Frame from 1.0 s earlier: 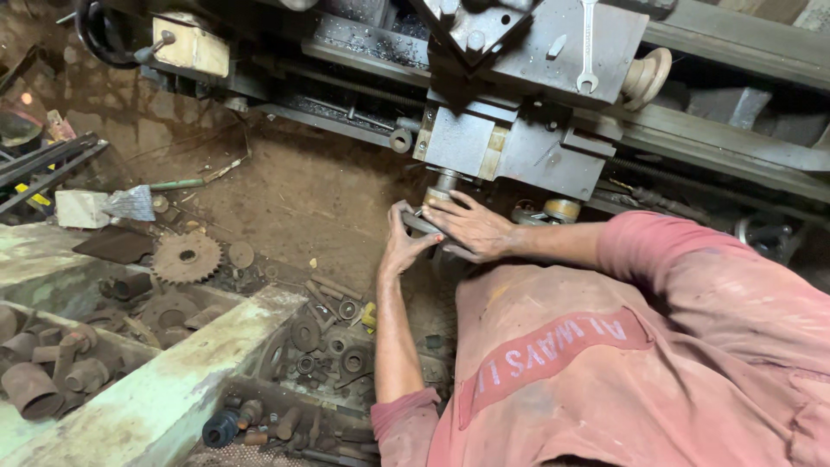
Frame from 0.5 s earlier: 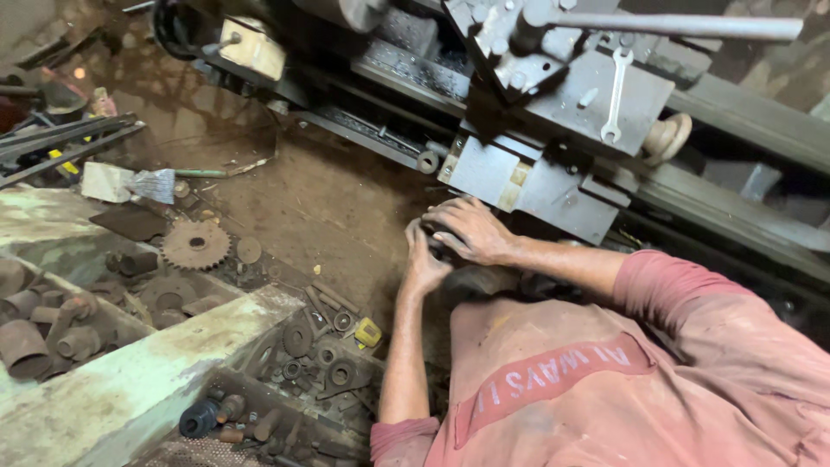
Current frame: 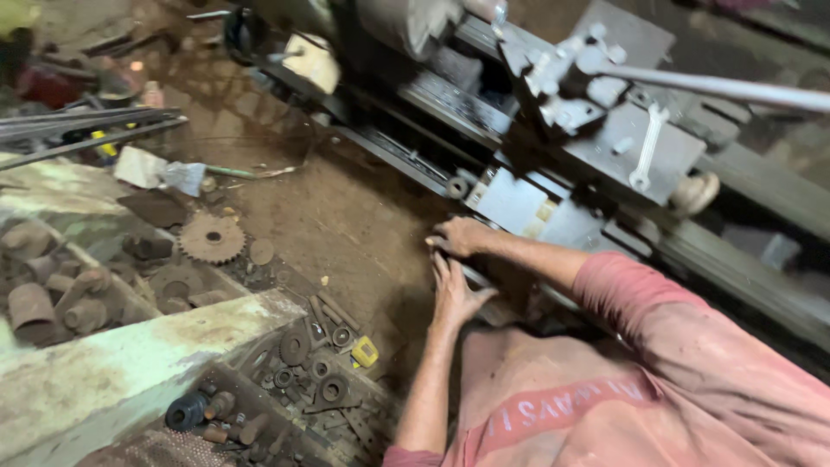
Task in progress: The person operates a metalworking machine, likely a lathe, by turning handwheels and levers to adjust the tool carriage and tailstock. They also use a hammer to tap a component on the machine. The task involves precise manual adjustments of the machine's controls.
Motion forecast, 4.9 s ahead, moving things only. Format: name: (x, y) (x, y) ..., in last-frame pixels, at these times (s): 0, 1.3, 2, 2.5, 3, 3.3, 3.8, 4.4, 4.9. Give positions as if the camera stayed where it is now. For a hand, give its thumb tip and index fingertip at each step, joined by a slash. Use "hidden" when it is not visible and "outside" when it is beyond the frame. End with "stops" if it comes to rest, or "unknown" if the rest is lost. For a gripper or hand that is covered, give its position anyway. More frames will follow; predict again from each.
left hand: (495, 291)/(448, 241) (496, 289)/(495, 272) (456, 256)/(443, 230) (483, 287)/(455, 255) (483, 296)/(473, 279) (492, 287)/(484, 274) (492, 300)/(477, 287) (492, 273)/(477, 254) (468, 264)/(446, 246)
right hand: (426, 242)/(434, 233) (438, 262)/(438, 257) (462, 287)/(451, 229) (498, 283)/(489, 243) (435, 262)/(438, 244) (432, 260)/(436, 254) (434, 258)/(433, 250) (455, 283)/(439, 252) (428, 256)/(433, 250)

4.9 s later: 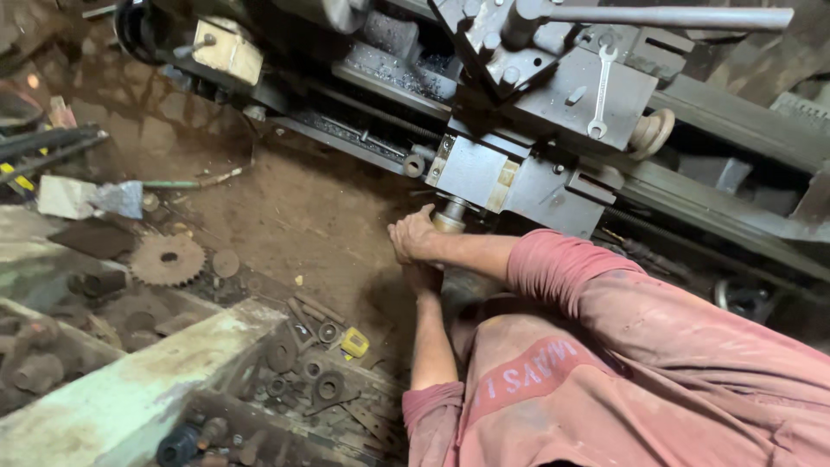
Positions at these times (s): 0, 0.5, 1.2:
left hand: (440, 242)/(414, 227) (416, 228)/(418, 231) (435, 250)/(418, 242)
right hand: (398, 242)/(402, 234) (418, 257)/(403, 236) (463, 270)/(437, 245)

